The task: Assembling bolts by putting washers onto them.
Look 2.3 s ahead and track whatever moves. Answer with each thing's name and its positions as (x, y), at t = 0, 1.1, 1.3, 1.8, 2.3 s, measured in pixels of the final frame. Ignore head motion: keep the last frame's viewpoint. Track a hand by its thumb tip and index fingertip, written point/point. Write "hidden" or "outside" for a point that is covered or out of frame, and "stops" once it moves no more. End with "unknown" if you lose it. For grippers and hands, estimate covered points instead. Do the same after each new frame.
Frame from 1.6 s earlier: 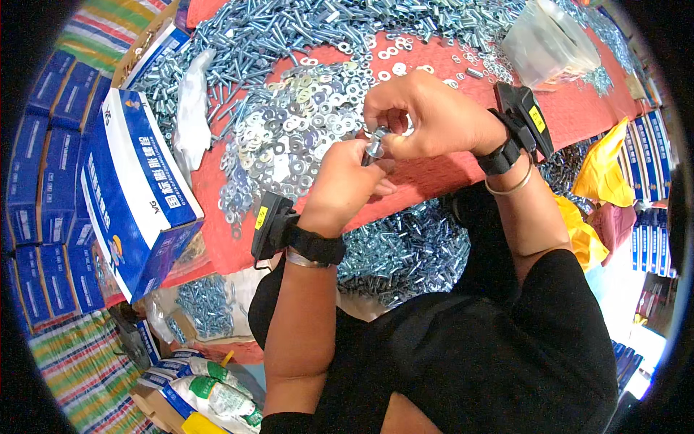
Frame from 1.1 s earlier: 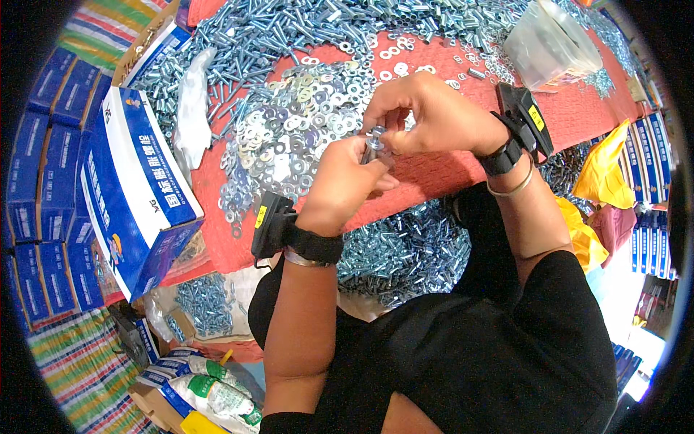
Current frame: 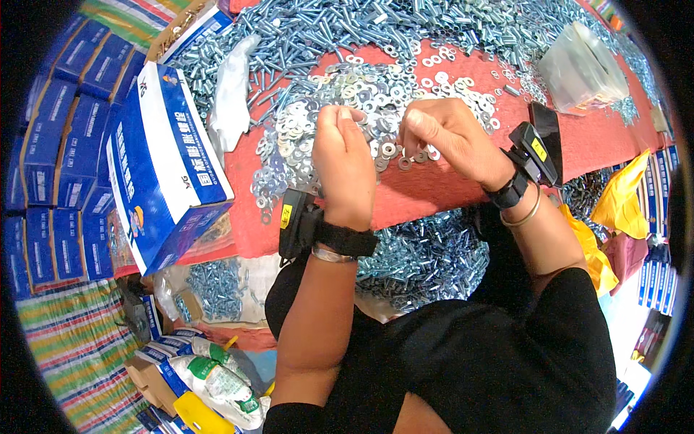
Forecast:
left hand: (343, 114)/(355, 119) (322, 124)/(335, 143) (221, 135)/(223, 124) (160, 175)/(169, 165) (139, 195)/(163, 213)
right hand: (412, 118)/(400, 129) (421, 115)/(432, 147) (421, 147)/(430, 147) (454, 182)/(452, 166) (442, 143)/(450, 134)

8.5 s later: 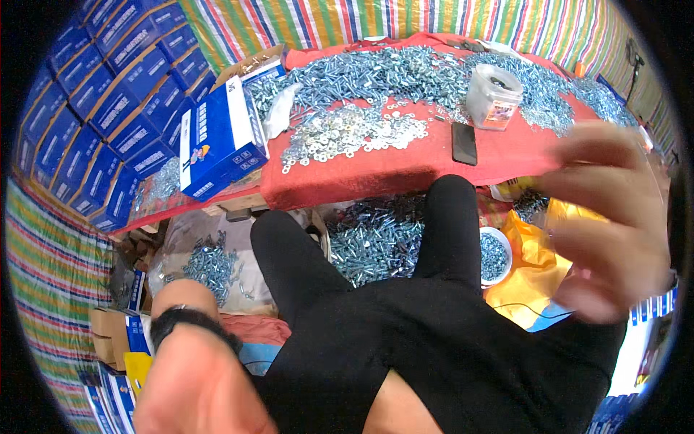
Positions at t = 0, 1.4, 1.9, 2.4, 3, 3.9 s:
left hand: outside (353, 159)/(354, 147) (353, 131)/(351, 123) (360, 123)/(358, 120) (350, 118)/(361, 118) (353, 121)/(357, 124)

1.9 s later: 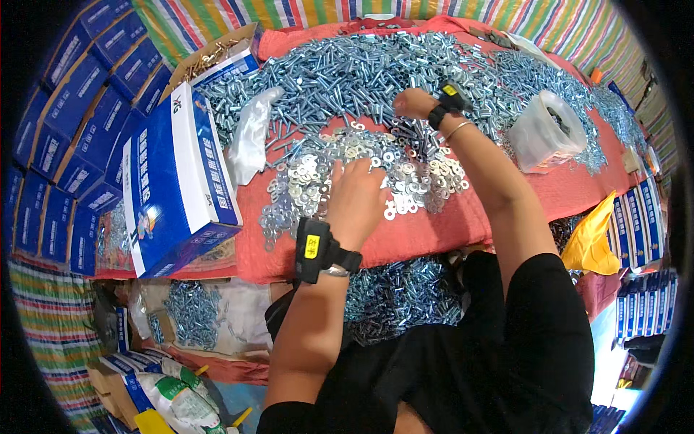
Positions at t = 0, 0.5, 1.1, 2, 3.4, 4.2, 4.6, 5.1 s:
blue-silver steel bolt: hidden hidden (395, 168) (398, 176) (402, 176) (421, 181) (425, 194) (422, 202)
blue-silver steel bolt: hidden hidden (387, 176) hidden (392, 176) (414, 180) (419, 192) (415, 191)
left hand: (386, 191)/(384, 177) (398, 180)/(394, 171) (379, 160)/(393, 158) (386, 172)/(390, 173) (404, 185)/(408, 181) (424, 195)/(421, 190) (426, 207)/(424, 199) (427, 209)/(429, 202)
right hand: (400, 114)/(401, 107) (392, 126)/(398, 123) (393, 172)/(392, 171) (402, 172)/(399, 172) (411, 165)/(405, 152) (479, 153)/(477, 144) (443, 173)/(434, 167) (421, 192)/(415, 182)

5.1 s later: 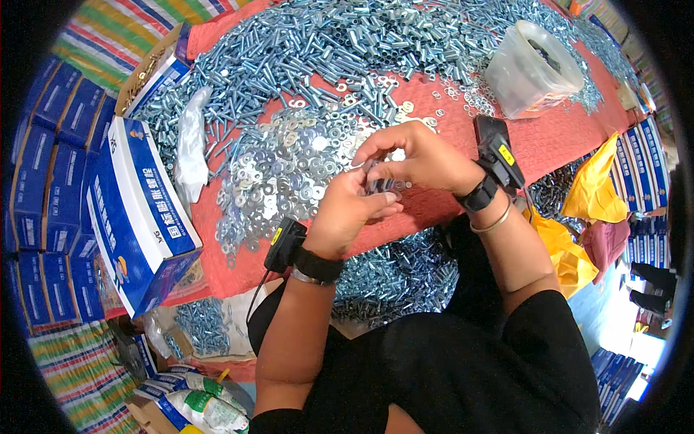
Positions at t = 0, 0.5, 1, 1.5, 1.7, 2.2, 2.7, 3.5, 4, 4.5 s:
blue-silver steel bolt: (382, 183) (356, 169) (344, 171) (340, 170) (337, 168) (335, 164) (340, 162) (361, 170) (359, 180) hidden
blue-silver steel bolt: (369, 174) (329, 179) (317, 182) (317, 181) (314, 180) (313, 178) (316, 175) (338, 179) (341, 180) hidden
flat silver washer: hidden hidden hidden hidden hidden hidden hidden (352, 150) (339, 167) hidden
left hand: (389, 192)/(391, 181) (355, 177)/(362, 170) (344, 177)/(353, 172) (344, 179)/(351, 176) (341, 175)/(347, 172) (340, 173)/(340, 176) (344, 170)/(341, 173) (363, 179)/(359, 175) (363, 180)/(364, 174) (347, 185)/(351, 180)
right hand: (375, 175)/(365, 165) (357, 120)/(352, 115) (366, 125)/(367, 125) (369, 129)/(368, 127) (366, 126)/(367, 125) (342, 146)/(339, 144) (351, 151)/(349, 149) (363, 154)/(361, 150) (354, 171)/(350, 167) (336, 163)/(324, 147)

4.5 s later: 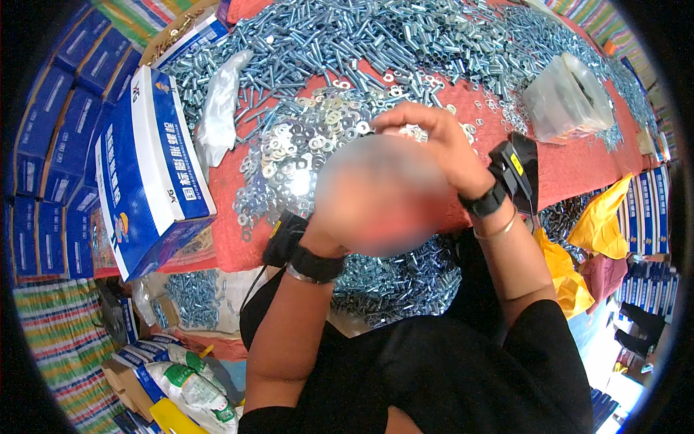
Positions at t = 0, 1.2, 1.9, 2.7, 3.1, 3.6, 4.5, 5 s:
blue-silver steel bolt: hidden (390, 154) (417, 165) (414, 167) (429, 169) (436, 177) (430, 177) (427, 180)
blue-silver steel bolt: hidden (363, 163) (384, 173) (386, 169) (400, 168) (409, 171) (396, 174) (403, 172)
flat silver washer: hidden (361, 160) (385, 172) hidden hidden hidden hidden hidden
left hand: (392, 173)/(394, 169) (389, 165)/(389, 165) (408, 181)/(403, 178) (407, 180)/(404, 174) (420, 180)/(417, 175) (428, 186)/(424, 182) (418, 189)/(415, 187) (421, 188)/(418, 183)
right hand: (386, 148)/(376, 131) (475, 126)/(474, 119) (435, 164)/(426, 153) (430, 169)/(418, 154) (441, 173)/(436, 160) (454, 181)/(446, 163) (447, 181)/(438, 165) (438, 175)/(434, 166)

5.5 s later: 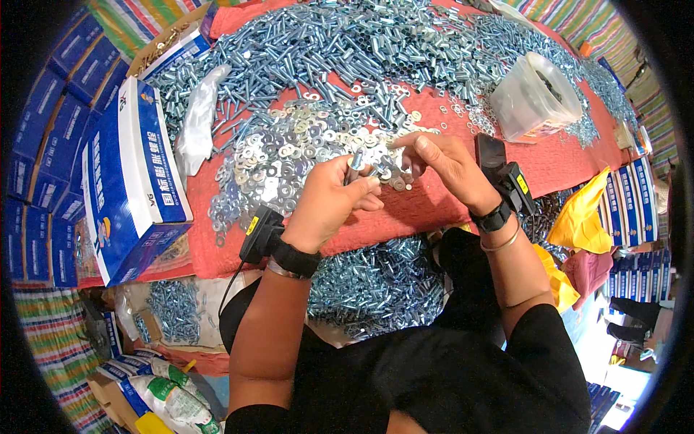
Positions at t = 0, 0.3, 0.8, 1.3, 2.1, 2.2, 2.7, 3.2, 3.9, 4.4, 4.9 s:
blue-silver steel bolt: (380, 170) (373, 171) (407, 240) hidden hidden hidden hidden hidden hidden hidden hidden
blue-silver steel bolt: (355, 166) (352, 165) (375, 213) (328, 161) (327, 171) (329, 168) (326, 166) (340, 164) (340, 165) (336, 165) (347, 169)
blue-silver steel bolt: hidden hidden hidden hidden (352, 166) (354, 163) (351, 160) (366, 159) (364, 160) (360, 161) (367, 167)
left hand: (373, 180)/(371, 176) (371, 179)/(369, 175) (386, 222)/(394, 219) (355, 176)/(362, 169) (347, 177)/(353, 173) (349, 177)/(355, 173) (348, 172)/(353, 170) (360, 170)/(364, 171) (358, 172)/(361, 171) (355, 172)/(357, 170) (363, 178)/(365, 177)
right hand: (418, 140)/(402, 166) (423, 134)/(399, 162) (407, 135)/(413, 171) (382, 120)/(389, 118) (392, 123)/(384, 113) (410, 113)/(405, 105) (420, 120)/(420, 116) (393, 133)/(385, 128) (406, 112)/(408, 101) (388, 137)/(381, 135) (371, 155)/(364, 151)

